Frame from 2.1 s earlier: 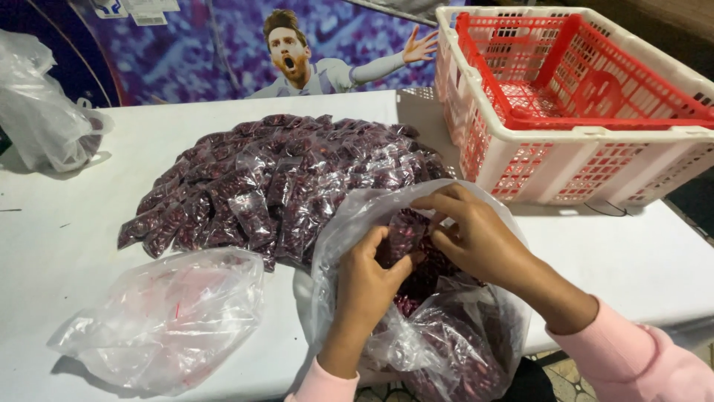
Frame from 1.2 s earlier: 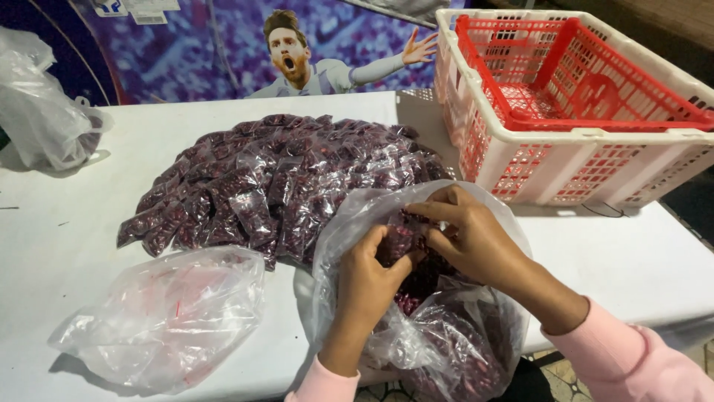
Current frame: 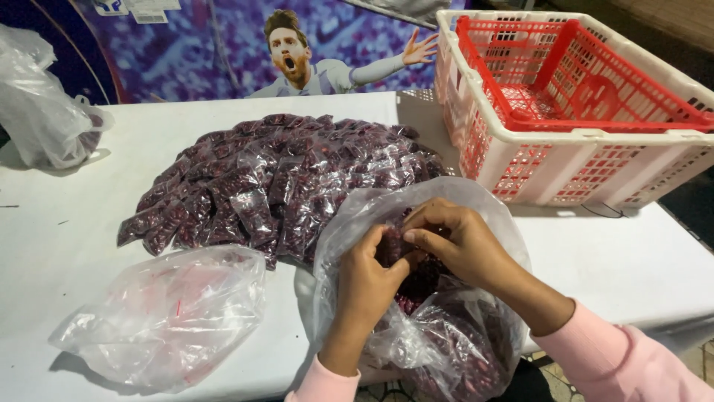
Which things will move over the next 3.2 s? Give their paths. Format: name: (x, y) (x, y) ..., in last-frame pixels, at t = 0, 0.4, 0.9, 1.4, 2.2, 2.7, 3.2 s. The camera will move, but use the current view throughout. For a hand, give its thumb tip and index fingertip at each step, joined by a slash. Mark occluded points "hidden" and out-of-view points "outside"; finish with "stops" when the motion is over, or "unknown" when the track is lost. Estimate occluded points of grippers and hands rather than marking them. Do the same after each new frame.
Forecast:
small clear zip pouch of red beans: (396, 242) (407, 229) (414, 241) (386, 208) (333, 161) (301, 159) (328, 158)
left hand: (416, 259)/(400, 239) (425, 255)/(407, 250) (416, 269)/(415, 245) (428, 264)/(417, 255) (424, 266)/(414, 257) (415, 259)/(414, 253) (219, 246)/(208, 239)
right hand: (404, 234)/(400, 230) (421, 207)/(418, 209) (421, 205)/(426, 213) (394, 171)/(398, 180) (337, 134)/(338, 142) (302, 165)/(298, 141) (246, 244)/(239, 237)

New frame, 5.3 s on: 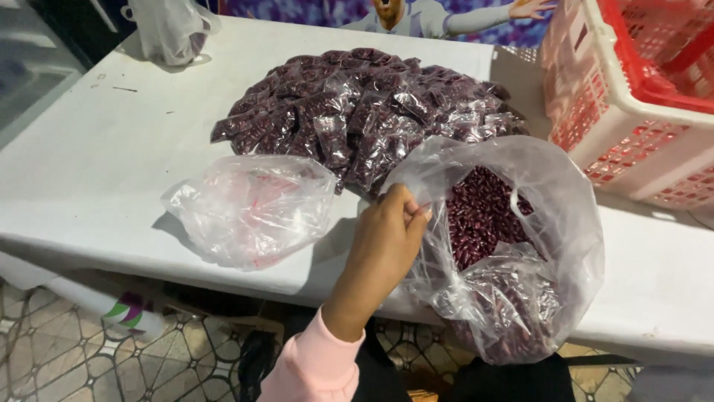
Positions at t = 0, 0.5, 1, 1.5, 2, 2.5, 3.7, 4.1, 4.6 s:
small clear zip pouch of red beans: (430, 203) (462, 187) (479, 192) (491, 208) (484, 228) (506, 238) (494, 232) (487, 197) (474, 198)
left hand: (427, 217)/(414, 218) (474, 216)/(461, 215) (498, 218)/(478, 215) (497, 245)/(495, 249) (500, 251)/(500, 254) (510, 278)/(522, 208) (502, 254)/(516, 211) (518, 207)/(497, 169) (503, 206)/(480, 178)

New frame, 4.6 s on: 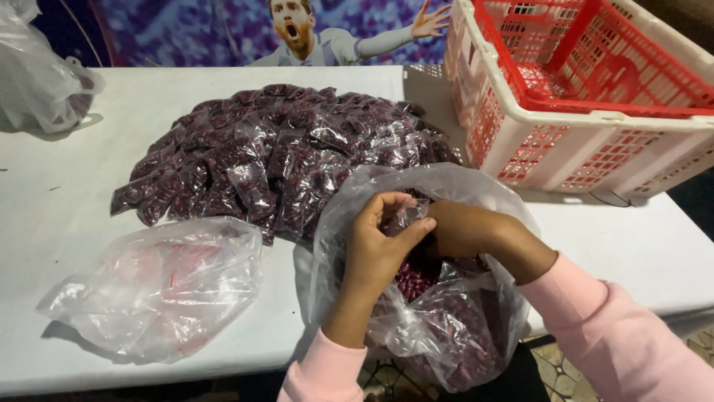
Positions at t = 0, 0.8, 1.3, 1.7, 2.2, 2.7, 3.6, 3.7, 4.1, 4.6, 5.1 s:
left hand: (434, 223)/(408, 197) (439, 224)/(414, 207) (441, 222)/(412, 203) (431, 220)/(410, 204) (429, 215)/(403, 198) (428, 221)/(409, 206) (432, 216)/(407, 206) (431, 216)/(409, 207) (432, 216)/(409, 203) (423, 210)/(403, 186) (424, 212)/(409, 189)
right hand: (425, 252)/(423, 243) (426, 194)/(416, 191) (422, 196)/(411, 194) (431, 207)/(423, 208) (433, 262)/(420, 244) (424, 198)/(418, 192) (416, 192)/(402, 194) (417, 190)/(404, 194) (427, 202)/(416, 205) (417, 206)/(415, 202) (426, 202)/(415, 192)

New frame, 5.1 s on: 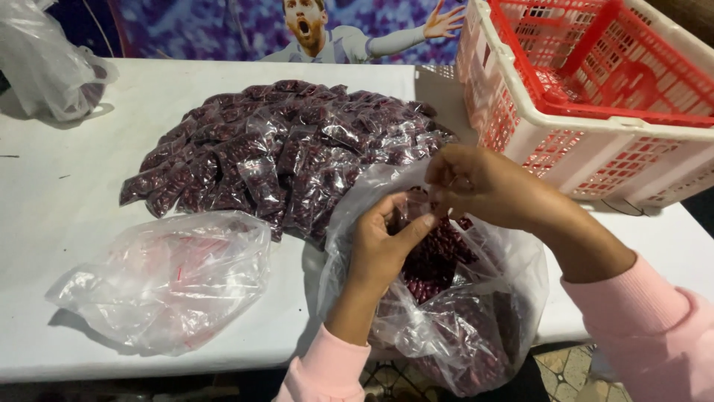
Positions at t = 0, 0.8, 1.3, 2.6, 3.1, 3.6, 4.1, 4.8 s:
left hand: (436, 216)/(421, 192) (440, 222)/(419, 190) (435, 217)/(422, 194) (436, 215)/(422, 213) (440, 215)/(425, 216) (438, 220)/(423, 199) (435, 222)/(424, 201) (441, 217)/(424, 212)
right hand: (438, 205)/(427, 195) (444, 215)/(430, 200) (447, 201)/(433, 198) (421, 190)/(409, 187) (422, 189)/(410, 190) (445, 228)/(429, 224) (449, 223)/(437, 220) (423, 190)/(410, 190)

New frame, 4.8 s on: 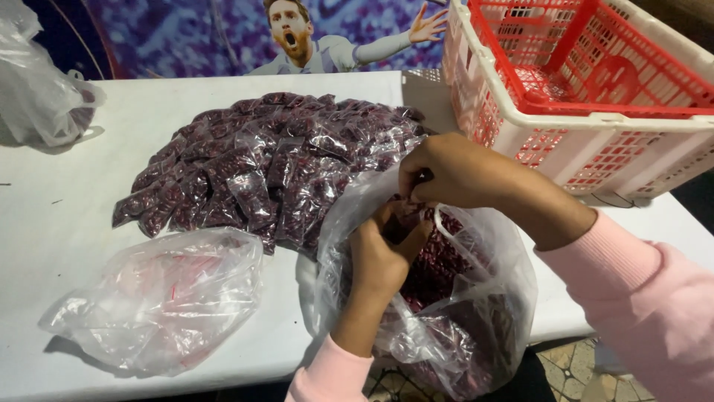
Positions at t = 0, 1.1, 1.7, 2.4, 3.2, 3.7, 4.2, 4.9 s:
small clear zip pouch of red beans: (404, 220) (406, 224) (405, 220) (407, 222) (385, 217) (295, 159) (288, 140) (287, 137)
left hand: (430, 221)/(413, 217) (437, 228)/(417, 210) (429, 226)/(414, 203) (436, 239)/(421, 221) (420, 225)/(402, 216) (390, 221)/(387, 214) (365, 224)/(366, 219) (345, 227)/(348, 223)
right hand: (411, 195)/(399, 196) (432, 209)/(409, 210) (428, 217)/(424, 210) (422, 212)/(421, 207) (392, 176)/(394, 181) (315, 123)/(324, 132) (294, 115)/(303, 122) (309, 130)/(306, 136)

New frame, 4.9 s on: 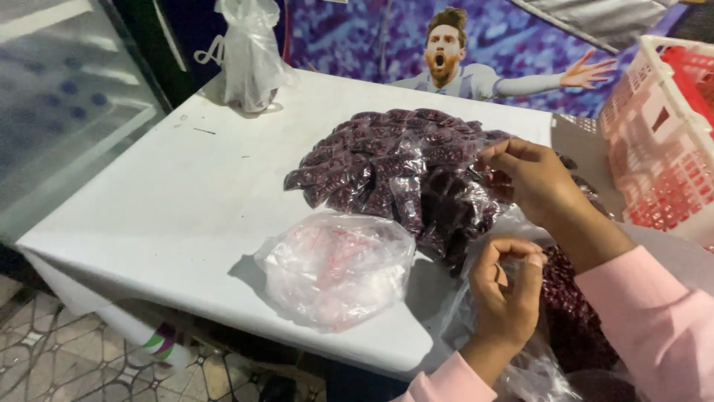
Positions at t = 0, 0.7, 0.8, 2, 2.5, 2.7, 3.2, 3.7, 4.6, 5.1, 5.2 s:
small empty clear zip pouch: hidden hidden hidden (471, 255) (592, 281) (601, 298) (605, 302) (605, 304) (601, 326) (565, 277) (547, 269)
left hand: (531, 259)/(533, 256) (324, 262)/(320, 236) (323, 262)/(321, 237) (448, 259)/(447, 270) (616, 309)/(600, 315) (635, 323)/(608, 331) (631, 335)/(615, 342) (630, 346)/(631, 348) (646, 372)/(650, 302) (621, 320)/(591, 250) (602, 303)/(566, 240)
right hand: (487, 154)/(485, 159) (376, 265)/(356, 262) (381, 264)/(361, 254) (494, 251)/(489, 247) (619, 325)/(606, 303) (615, 345)/(617, 321) (644, 341)/(638, 350) (634, 344)/(627, 340) (636, 343)/(616, 340) (546, 324)/(539, 310) (532, 322)/(526, 305)

